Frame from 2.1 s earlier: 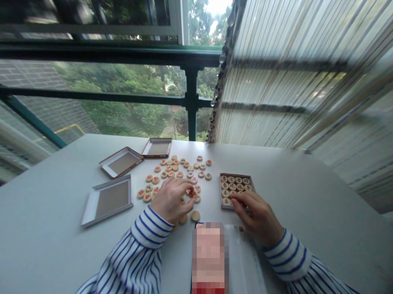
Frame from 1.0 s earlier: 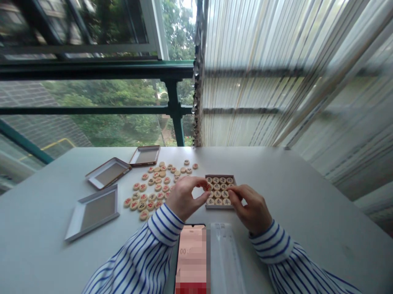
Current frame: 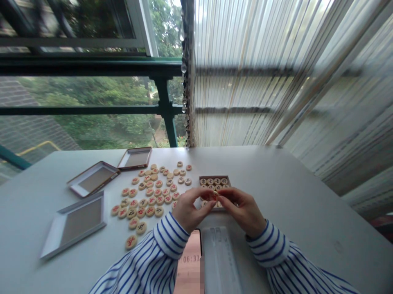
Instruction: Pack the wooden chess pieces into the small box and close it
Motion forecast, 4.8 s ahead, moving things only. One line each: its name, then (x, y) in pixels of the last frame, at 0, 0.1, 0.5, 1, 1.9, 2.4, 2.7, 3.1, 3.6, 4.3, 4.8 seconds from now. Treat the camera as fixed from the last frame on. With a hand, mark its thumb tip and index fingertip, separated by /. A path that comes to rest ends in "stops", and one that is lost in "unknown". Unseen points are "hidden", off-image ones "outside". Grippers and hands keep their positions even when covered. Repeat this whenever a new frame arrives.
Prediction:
round wooden chess piece with red character: (215, 194) (215, 195) (213, 198) (212, 197) (213, 199) (213, 198) (211, 197) (211, 199) (212, 198) (215, 197) (224, 198)
left hand: (213, 202)/(213, 193) (212, 201)/(213, 194) (212, 200)/(212, 197) (210, 197)/(212, 193) (210, 199)/(211, 196) (211, 198)/(213, 194) (210, 197)/(212, 193) (210, 196)/(210, 196) (210, 197)/(211, 194) (209, 197)/(208, 194) (202, 195)/(203, 193)

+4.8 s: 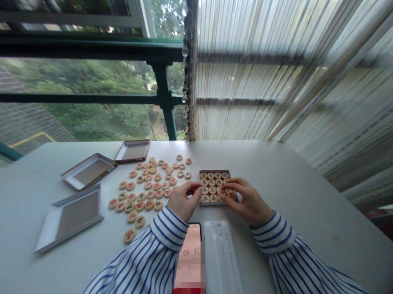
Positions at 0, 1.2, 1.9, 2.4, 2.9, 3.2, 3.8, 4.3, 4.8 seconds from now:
left hand: (202, 189)/(203, 187) (201, 190)/(202, 188) (201, 190)/(202, 188) (201, 189)/(202, 188) (201, 190)/(202, 188) (201, 190)/(202, 188) (198, 187)/(199, 186) (173, 176)/(171, 174) (175, 199)/(175, 194)

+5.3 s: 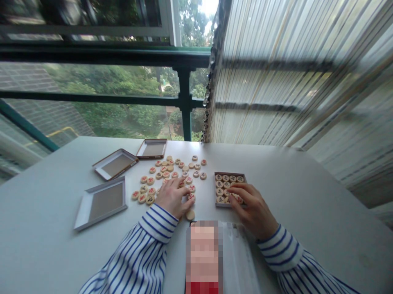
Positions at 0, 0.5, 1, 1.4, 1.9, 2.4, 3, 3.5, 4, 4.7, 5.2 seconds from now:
round wooden chess piece with red character: (192, 198) (191, 197) (195, 193) (208, 191) (222, 187) (229, 192) (228, 192) (227, 191) (228, 191) (228, 192) (234, 193)
left hand: (192, 199)/(190, 194) (192, 198)/(190, 194) (195, 193)/(194, 189) (208, 194)/(208, 189) (221, 190)/(220, 185) (227, 199)/(227, 192) (227, 200)/(227, 190) (224, 196)/(223, 188) (225, 195)/(226, 188) (225, 194)/(225, 191) (219, 191)/(220, 187)
right hand: (232, 197)/(227, 192) (232, 198)/(227, 192) (235, 197)/(231, 191) (239, 195)/(233, 190) (241, 195)/(236, 190) (234, 196)/(229, 191) (234, 195)/(229, 190) (232, 197)/(227, 189) (231, 199)/(227, 188) (230, 201)/(226, 191) (233, 198)/(232, 190)

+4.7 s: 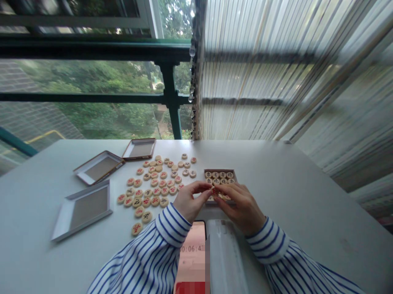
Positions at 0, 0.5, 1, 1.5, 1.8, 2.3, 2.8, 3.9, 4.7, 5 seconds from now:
left hand: (213, 191)/(213, 188) (207, 188)/(208, 185) (207, 191)/(207, 187) (206, 191)/(208, 188) (206, 192)/(208, 187) (207, 191)/(208, 188) (206, 192)/(207, 187) (204, 189)/(206, 186) (177, 177)/(177, 173) (181, 187)/(179, 180)
right hand: (218, 198)/(214, 188) (221, 194)/(220, 187) (220, 197)/(220, 191) (221, 197)/(220, 193) (221, 198)/(220, 194) (221, 198)/(220, 193) (221, 197)/(220, 193) (222, 197)/(220, 188) (224, 193)/(222, 185) (221, 190)/(218, 184)

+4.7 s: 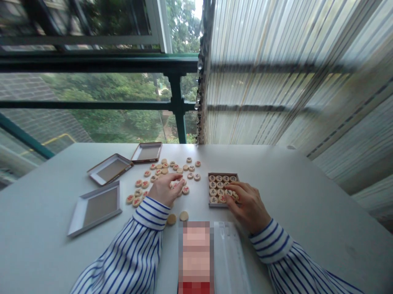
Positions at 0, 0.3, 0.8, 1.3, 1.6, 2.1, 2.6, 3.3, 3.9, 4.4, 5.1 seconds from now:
round wooden chess piece with red character: (185, 189) (185, 189) (185, 189) (186, 189) (186, 188) (186, 185) (190, 183) (205, 185) (213, 188) (213, 189) (216, 190)
left hand: (182, 179)/(182, 175) (186, 189)/(184, 182) (187, 190)/(186, 183) (187, 191)/(186, 184) (187, 191)/(187, 185) (188, 188)/(187, 182) (192, 186)/(190, 180) (210, 189)/(205, 181) (213, 189)/(211, 186) stops
right hand: (228, 195)/(226, 188) (225, 193)/(222, 187) (217, 193)/(211, 188) (219, 196)/(213, 191) (219, 196)/(213, 192) (219, 196)/(214, 192) (221, 194)/(216, 190) (224, 193)/(219, 189) (221, 194)/(214, 186) (217, 195)/(214, 185) (217, 195)/(216, 187)

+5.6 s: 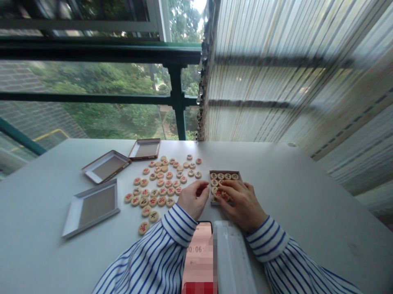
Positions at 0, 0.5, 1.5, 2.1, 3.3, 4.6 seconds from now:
left hand: (209, 188)/(211, 185) (209, 190)/(211, 185) (209, 190)/(210, 186) (209, 190)/(210, 185) (203, 187)/(203, 182) (161, 202)/(160, 195)
right hand: (220, 198)/(218, 190) (220, 199)/(217, 193) (220, 199)/(217, 195) (220, 199)/(217, 194) (225, 194)/(221, 187) (188, 194)/(183, 190)

